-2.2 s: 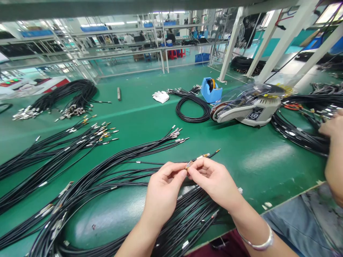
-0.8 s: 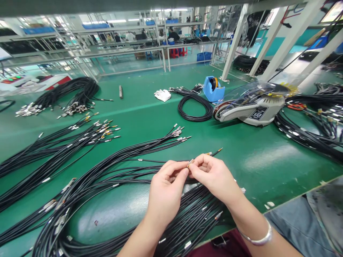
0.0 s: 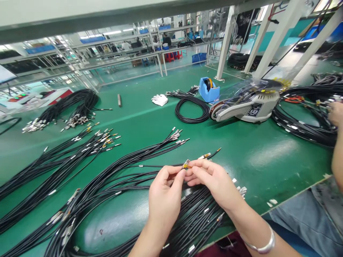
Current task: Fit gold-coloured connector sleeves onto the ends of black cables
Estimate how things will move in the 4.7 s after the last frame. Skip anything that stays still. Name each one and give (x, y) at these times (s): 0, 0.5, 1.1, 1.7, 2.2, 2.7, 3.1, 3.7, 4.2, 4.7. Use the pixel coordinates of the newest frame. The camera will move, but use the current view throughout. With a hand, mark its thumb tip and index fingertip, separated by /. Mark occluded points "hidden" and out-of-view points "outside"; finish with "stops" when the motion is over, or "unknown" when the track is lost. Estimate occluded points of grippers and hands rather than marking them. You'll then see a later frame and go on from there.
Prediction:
right hand: (191, 166)/(188, 167) (186, 167)/(187, 170) (186, 165)/(185, 169) (186, 166)/(185, 171) (185, 166)/(185, 171) (190, 169)/(190, 175) (199, 162)/(194, 160) (188, 170)/(189, 176) (187, 169)/(187, 173) (187, 170)/(189, 173)

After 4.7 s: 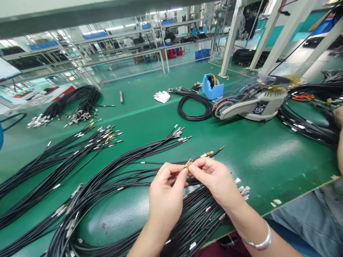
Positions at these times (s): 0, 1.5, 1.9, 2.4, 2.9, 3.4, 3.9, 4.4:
black cable with metal connector: (143, 163) (145, 161) (147, 161) (148, 160) (151, 160) (144, 163) (142, 165) (146, 163)
gold tape sleeve: (188, 165) (186, 163) (186, 163) (184, 162) (184, 162) (183, 171) (191, 165) (199, 169)
left hand: (188, 169)/(189, 172) (188, 168)/(185, 168) (188, 168)/(184, 170) (184, 166)/(183, 172) (183, 166)/(185, 175) (182, 176)/(178, 190) (188, 171)/(189, 172) (194, 174)/(196, 166)
right hand: (189, 167)/(191, 171) (189, 165)/(190, 163) (190, 164)/(189, 167) (187, 162)/(185, 164) (189, 161)/(187, 170) (183, 174)/(181, 168) (204, 157)/(194, 156) (204, 164)/(203, 170)

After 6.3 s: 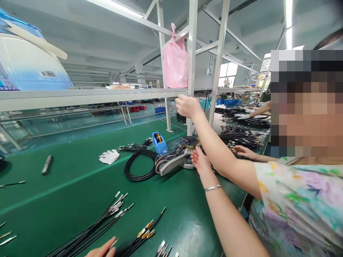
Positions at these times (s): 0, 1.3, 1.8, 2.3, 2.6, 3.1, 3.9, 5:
black cable with metal connector: hidden (109, 253) outside outside outside outside outside outside
gold tape sleeve: hidden (191, 157) outside (124, 238) (125, 236) outside outside outside

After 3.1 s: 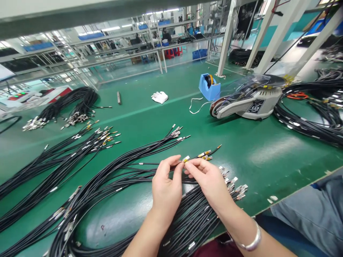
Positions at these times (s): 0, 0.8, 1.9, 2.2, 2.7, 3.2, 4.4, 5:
left hand: (181, 165)/(179, 158) (178, 167)/(174, 150) (179, 168)/(175, 152) (179, 169)/(175, 152) (178, 167)/(178, 153) (178, 166)/(181, 159) (178, 167)/(180, 164) (179, 168)/(180, 166)

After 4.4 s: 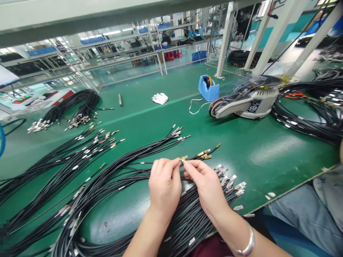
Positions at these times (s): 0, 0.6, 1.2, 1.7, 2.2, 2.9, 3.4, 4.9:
black cable with metal connector: (143, 163) (143, 163) (143, 163) (145, 163) (145, 163) (137, 167) (139, 167) (143, 164)
gold tape sleeve: (182, 160) (182, 160) (181, 159) (181, 158) (178, 159) (175, 170) (188, 163) (194, 164)
left hand: (179, 165)/(180, 162) (179, 166)/(180, 164) (179, 164)/(179, 165) (180, 163)/(179, 165) (178, 162)/(177, 165) (175, 171)/(176, 177) (183, 166)/(184, 168) (190, 170)/(196, 166)
right hand: (185, 163)/(184, 165) (185, 164)/(183, 165) (183, 162)/(183, 163) (183, 161)/(181, 162) (181, 160)/(180, 161) (177, 169)/(178, 165) (197, 153)/(189, 154) (198, 166)/(196, 167)

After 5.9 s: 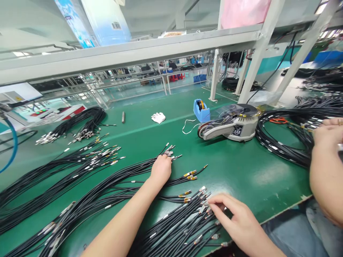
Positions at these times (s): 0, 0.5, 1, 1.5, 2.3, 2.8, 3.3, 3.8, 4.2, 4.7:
black cable with metal connector: hidden (172, 161) (170, 163) (167, 166) (131, 181) stops
gold tape sleeve: hidden hidden hidden (239, 115) (169, 183) (166, 182) stops
right hand: (214, 205)/(210, 208) (255, 138)/(251, 138) (244, 108)/(238, 114) (245, 111)/(243, 113) (170, 184)/(171, 187) (165, 184)/(168, 189) (165, 184)/(169, 190) (165, 183)/(169, 189) (163, 183)/(169, 190) (166, 183)/(166, 187)

